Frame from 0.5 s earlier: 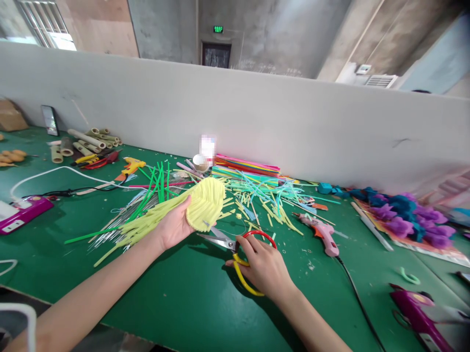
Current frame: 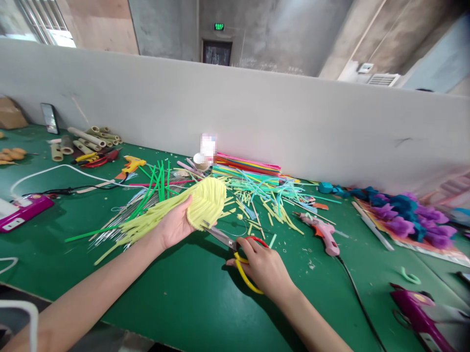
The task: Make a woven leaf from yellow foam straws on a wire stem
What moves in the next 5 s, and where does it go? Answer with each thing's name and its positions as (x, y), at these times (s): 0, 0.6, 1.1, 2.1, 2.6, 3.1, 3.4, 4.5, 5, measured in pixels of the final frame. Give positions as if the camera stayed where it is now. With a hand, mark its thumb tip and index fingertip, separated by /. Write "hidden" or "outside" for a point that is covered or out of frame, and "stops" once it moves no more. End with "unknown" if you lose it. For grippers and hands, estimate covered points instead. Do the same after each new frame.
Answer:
yellow woven leaf on wire stem: (206, 203) (207, 204) (208, 205) (194, 243) (192, 240) (192, 253) (191, 258) (189, 255) (188, 254)
scissors with red and yellow handles: (238, 250) (236, 253) (237, 253) (264, 225) (249, 242) (252, 238) (251, 239) (244, 238) (246, 240)
left hand: (193, 196)/(209, 196) (193, 197)/(208, 197) (196, 197)/(211, 197) (204, 213)/(207, 213) (202, 212)/(207, 206) (204, 222)/(214, 211) (209, 232)/(219, 219) (206, 228)/(215, 219) (206, 227)/(214, 222)
right hand: (231, 255)/(238, 244) (223, 256)/(239, 253) (225, 258)/(241, 258) (259, 232)/(265, 218) (256, 249)/(248, 233) (252, 244)/(250, 230) (253, 245)/(250, 230) (241, 235)/(248, 236) (238, 241)/(248, 240)

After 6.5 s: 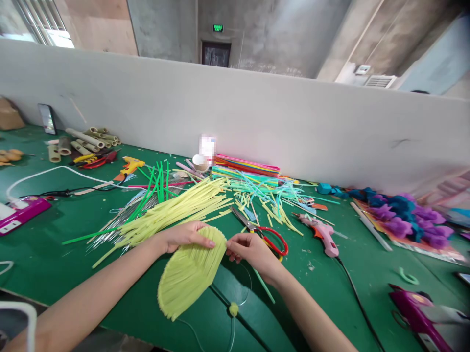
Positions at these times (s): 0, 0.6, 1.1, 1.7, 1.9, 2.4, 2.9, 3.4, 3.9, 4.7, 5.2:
yellow woven leaf on wire stem: (191, 273) (191, 272) (191, 272) (199, 235) (203, 217) (203, 217) (207, 223) (217, 248) (218, 253) (213, 263) (213, 264)
left hand: (216, 248)/(220, 243) (215, 246)/(220, 241) (216, 247)/(221, 241) (206, 210)/(207, 207) (198, 197)/(201, 195) (197, 196)/(200, 194) (199, 200)/(202, 196) (211, 219)/(215, 217) (214, 231)/(218, 225) (217, 242)/(212, 243) (213, 243)/(208, 241)
right hand: (224, 242)/(226, 251) (225, 238)/(227, 252) (223, 244)/(226, 251) (280, 210)/(279, 207) (241, 229)/(242, 235) (223, 238)/(224, 243) (234, 237)/(237, 241) (237, 227)/(232, 228) (229, 235)/(226, 234) (224, 241)/(223, 246) (224, 241)/(225, 247)

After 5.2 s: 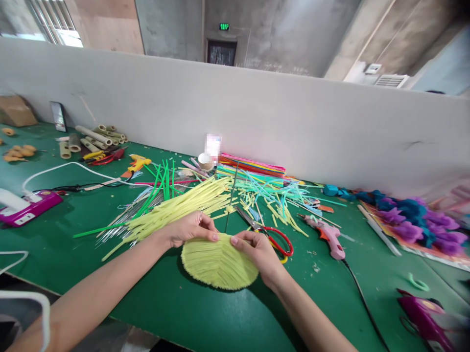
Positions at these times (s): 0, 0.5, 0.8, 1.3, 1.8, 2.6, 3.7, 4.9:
yellow woven leaf on wire stem: (220, 262) (220, 256) (223, 253) (224, 256) (224, 257) (231, 231) (229, 226) (229, 226)
left hand: (220, 241)/(214, 239) (220, 236)/(215, 235) (222, 242)/(221, 240) (219, 241)/(220, 244) (218, 243)/(220, 243) (223, 227)/(226, 216) (222, 218)/(224, 210) (224, 221)/(224, 211)
right hand: (230, 239)/(231, 246) (228, 243)/(228, 250) (234, 235)/(230, 245) (236, 234)/(230, 245) (235, 241)/(231, 245) (241, 232)/(235, 223) (237, 231)/(236, 222) (233, 236)/(234, 221)

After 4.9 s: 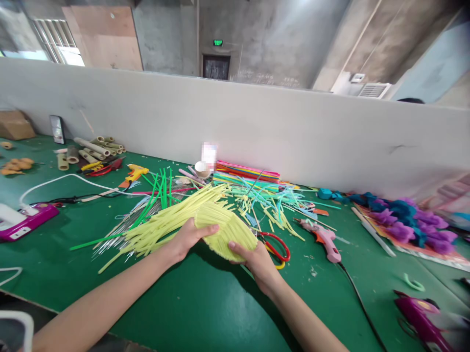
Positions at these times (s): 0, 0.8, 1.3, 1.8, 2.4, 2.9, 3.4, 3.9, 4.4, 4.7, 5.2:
yellow woven leaf on wire stem: (225, 233) (230, 227) (230, 227) (233, 222) (233, 220) (230, 226) (230, 221) (230, 235) (223, 246) stops
left hand: (220, 228)/(221, 218) (223, 231)/(224, 224) (224, 230)/(221, 234) (224, 232)/(223, 232) (221, 229)/(222, 230) (205, 206)/(219, 215) (209, 212)/(215, 212) (218, 224)/(219, 223) (217, 235)/(213, 227) (219, 238)/(217, 231) (218, 243)/(219, 237)
right hand: (230, 243)/(230, 228) (234, 238)/(235, 229) (229, 242)/(230, 232) (233, 238)/(233, 234) (232, 239)/(232, 236) (239, 238)/(237, 228) (251, 231)/(261, 213) (253, 226)/(245, 224) (235, 237)/(230, 237) stops

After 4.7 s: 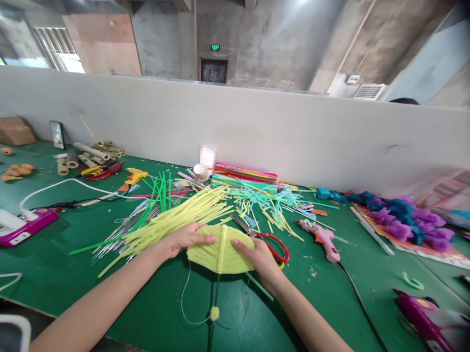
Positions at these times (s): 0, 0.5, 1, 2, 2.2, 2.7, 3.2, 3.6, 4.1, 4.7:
yellow woven leaf on wire stem: (222, 249) (221, 249) (222, 250) (220, 254) (220, 253) (223, 222) (230, 223) stops
left hand: (217, 239)/(216, 233) (217, 244)/(218, 238) (215, 250)/(220, 242) (210, 256)/(218, 249) (210, 257)/(218, 250) (213, 225)/(212, 224) (214, 223)/(216, 224) (225, 239)/(223, 244) (223, 236)/(218, 238) (222, 235)/(218, 234)
right hand: (234, 239)/(229, 241) (233, 239)/(229, 241) (234, 240)/(228, 241) (232, 254)/(226, 250) (232, 254)/(226, 251) (235, 238)/(237, 243) (238, 234)/(236, 242) stops

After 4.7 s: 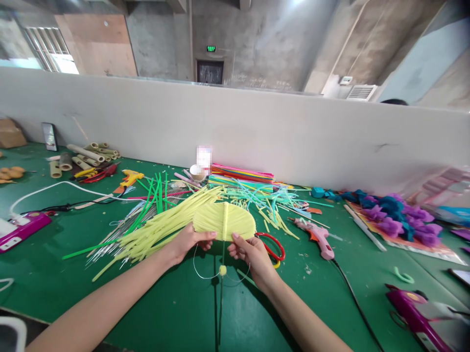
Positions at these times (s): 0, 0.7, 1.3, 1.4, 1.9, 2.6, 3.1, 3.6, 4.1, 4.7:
yellow woven leaf on wire stem: (225, 222) (224, 222) (224, 227) (224, 229) (225, 233) (230, 234) (236, 231) (236, 231) (241, 224) (241, 224)
single yellow foam straw: hidden hidden hidden hidden hidden hidden hidden (211, 183) (212, 214) (208, 216)
left hand: (218, 235)/(215, 234) (214, 225)/(212, 228) (213, 222)/(211, 226) (213, 223)/(212, 226) (212, 225)/(213, 227) (195, 219)/(195, 215) (185, 208)/(184, 210) (184, 207)/(190, 205) (188, 212)/(198, 209) (181, 210)/(187, 211)
right hand: (233, 233)/(230, 244) (236, 232)/(233, 236) (239, 229)/(235, 231) (239, 229)/(235, 230) (238, 231)/(234, 229) (250, 227)/(251, 224) (254, 225)/(257, 220) (253, 226)/(259, 216) (262, 225)/(260, 220) (268, 221)/(261, 219)

